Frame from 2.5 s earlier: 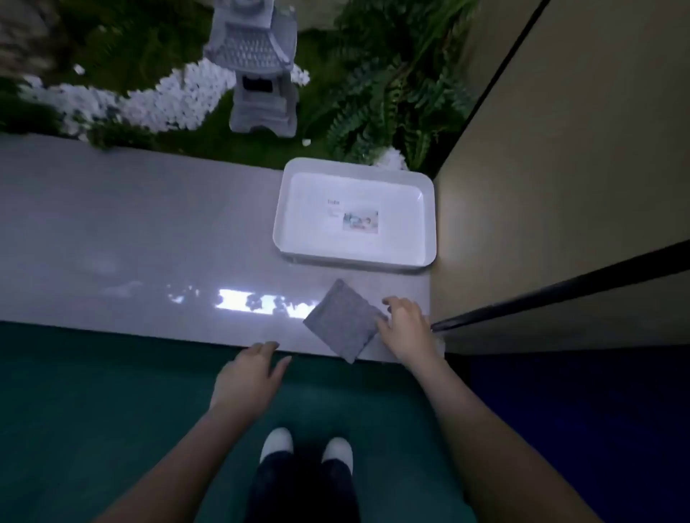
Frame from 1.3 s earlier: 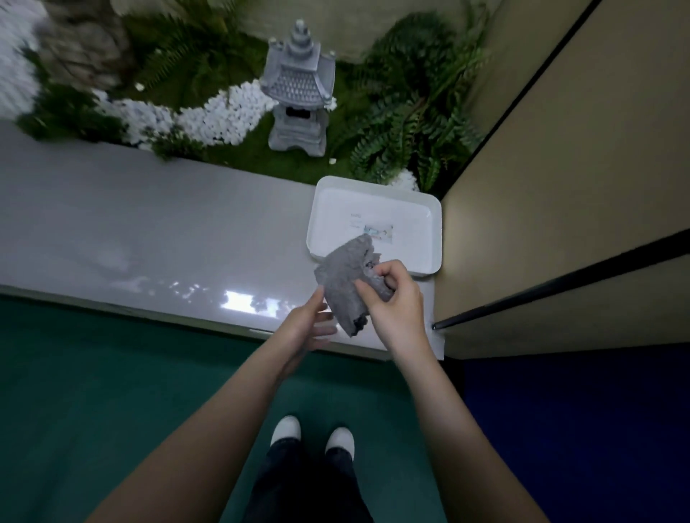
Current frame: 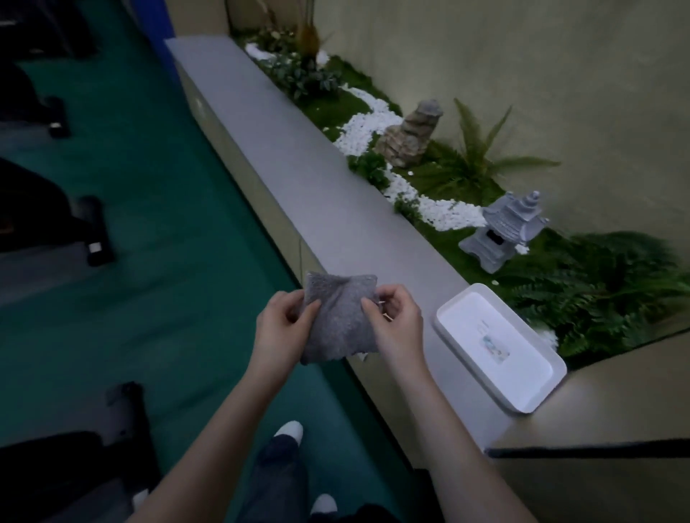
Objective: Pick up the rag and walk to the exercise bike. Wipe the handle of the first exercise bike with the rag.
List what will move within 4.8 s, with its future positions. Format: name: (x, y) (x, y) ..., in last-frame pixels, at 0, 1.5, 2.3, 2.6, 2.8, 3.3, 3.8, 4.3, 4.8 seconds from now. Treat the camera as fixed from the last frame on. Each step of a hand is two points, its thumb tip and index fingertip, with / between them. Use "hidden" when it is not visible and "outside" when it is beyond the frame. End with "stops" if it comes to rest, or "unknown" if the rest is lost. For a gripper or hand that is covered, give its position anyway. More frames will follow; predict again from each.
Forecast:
gray cloth rag: (340, 317) outside hidden outside outside hidden hidden hidden hidden
right hand: (363, 300)/(371, 298) outside unknown

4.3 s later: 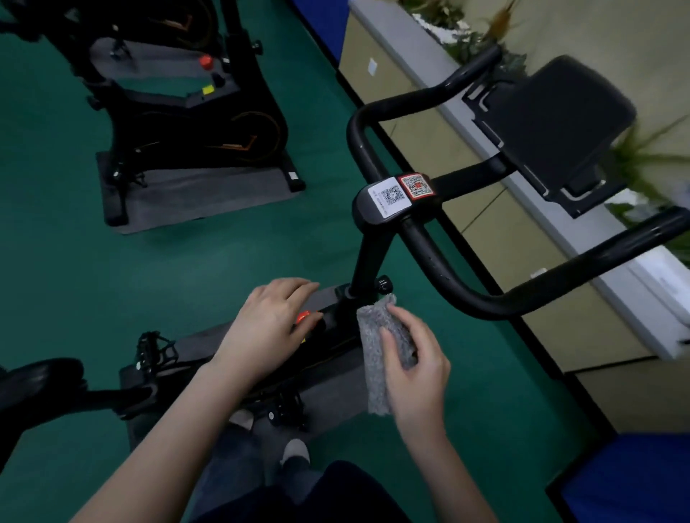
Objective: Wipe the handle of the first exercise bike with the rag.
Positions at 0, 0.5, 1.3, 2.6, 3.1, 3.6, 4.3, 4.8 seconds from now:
gray cloth rag: (382, 352) (422, 254) (413, 231) (427, 239) (434, 257) (440, 268) (438, 268) (402, 234)
left hand: (321, 311)/(317, 280) (356, 218)/(366, 195) (393, 208)/(410, 187) (393, 209)/(412, 187) (393, 211)/(411, 188) (393, 212)/(412, 188) (393, 211)/(412, 188) (387, 205)/(413, 190)
right hand: (385, 332)/(388, 308) (439, 246)/(452, 224) (422, 226)/(434, 215) (436, 220)/(433, 220) (440, 244)/(451, 240) (445, 262)/(456, 250) (452, 254)/(463, 245) (404, 239)/(411, 225)

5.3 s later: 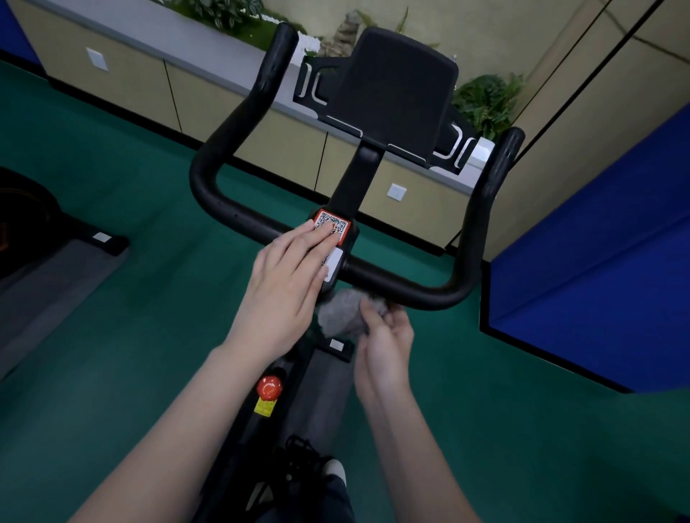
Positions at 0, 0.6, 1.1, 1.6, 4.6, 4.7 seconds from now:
gray cloth rag: (347, 313) (364, 321) (375, 326) (396, 337) hidden (466, 295)
left hand: (319, 265)/(333, 231) (358, 270)/(358, 237) (390, 282)/(380, 261) (391, 283)/(381, 262) (433, 300)/(423, 283) (433, 300)/(423, 283)
right hand: (358, 303)/(370, 291) (376, 309)/(374, 299) (387, 309)/(386, 303) (411, 321)/(414, 315) unknown

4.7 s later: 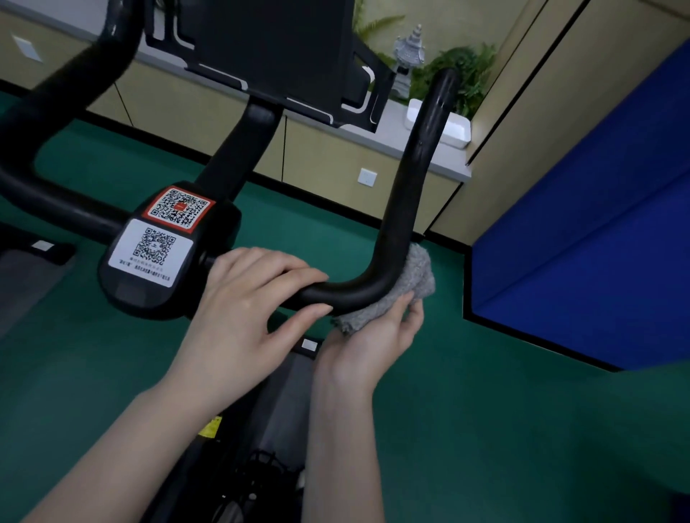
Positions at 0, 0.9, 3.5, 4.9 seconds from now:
gray cloth rag: (395, 289) (412, 240) (428, 212) hidden
left hand: (329, 302)/(324, 279) (370, 295)/(348, 285) (417, 267)/(376, 248) (411, 261)/(380, 238)
right hand: (404, 292)/(405, 279) (415, 237)/(419, 222) (422, 223)/(434, 222) unknown

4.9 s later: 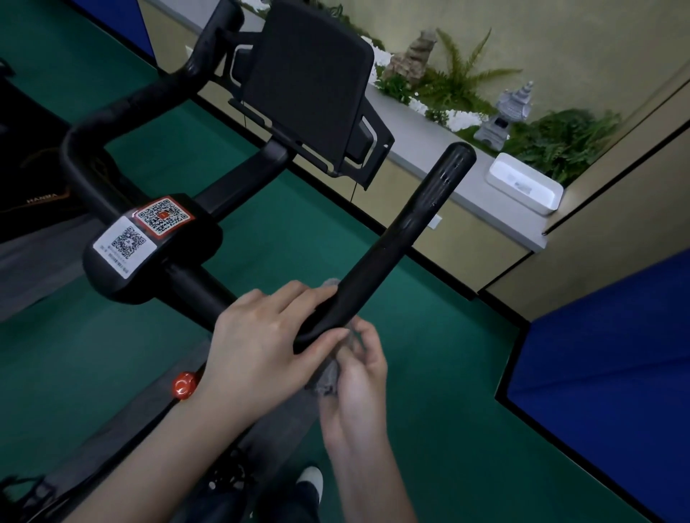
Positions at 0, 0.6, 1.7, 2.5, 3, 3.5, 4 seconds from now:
gray cloth rag: hidden (375, 316) (323, 273) (347, 251) (371, 235) (420, 255) (421, 259)
left hand: (344, 325)/(334, 291) (349, 327)/(336, 293) (345, 327)/(331, 291) (346, 325)/(330, 294) (349, 325)/(334, 295) (345, 321)/(332, 295) (358, 300)/(341, 267)

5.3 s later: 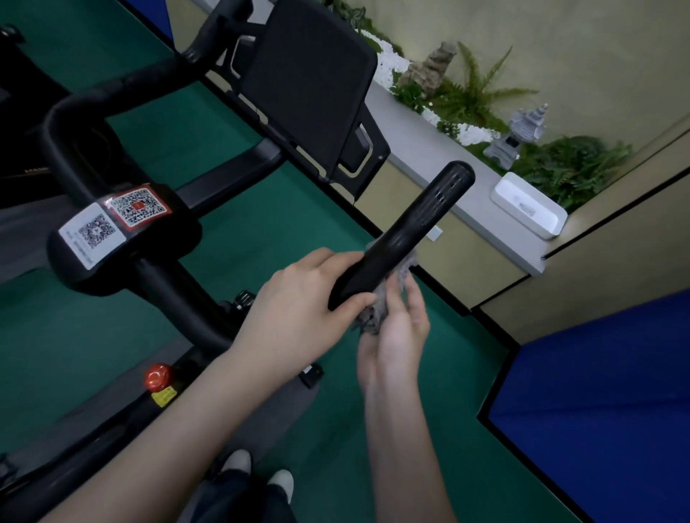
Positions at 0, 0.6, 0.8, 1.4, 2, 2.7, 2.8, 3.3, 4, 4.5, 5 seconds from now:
gray cloth rag: (383, 297) (407, 263) (372, 231) (348, 254) (368, 227) (383, 206) (400, 184) (456, 154) (466, 147) (472, 186) (422, 237)
left hand: (376, 292)/(367, 250) (369, 291)/(358, 259) (365, 293)/(357, 261) (370, 292)/(352, 265) (370, 291)/(354, 270) (398, 262)/(377, 232) (404, 263)/(385, 233) (394, 264)/(388, 232) stops
right hand: (384, 278)/(385, 266) (400, 275)/(406, 253) (386, 255)/(378, 238) (355, 247)/(338, 260) (377, 219)/(368, 224) (402, 210)/(392, 203) (417, 191)/(409, 184) (470, 171)/(460, 162) (474, 146)/(468, 131) (475, 191)/(482, 173) (431, 232)/(431, 216)

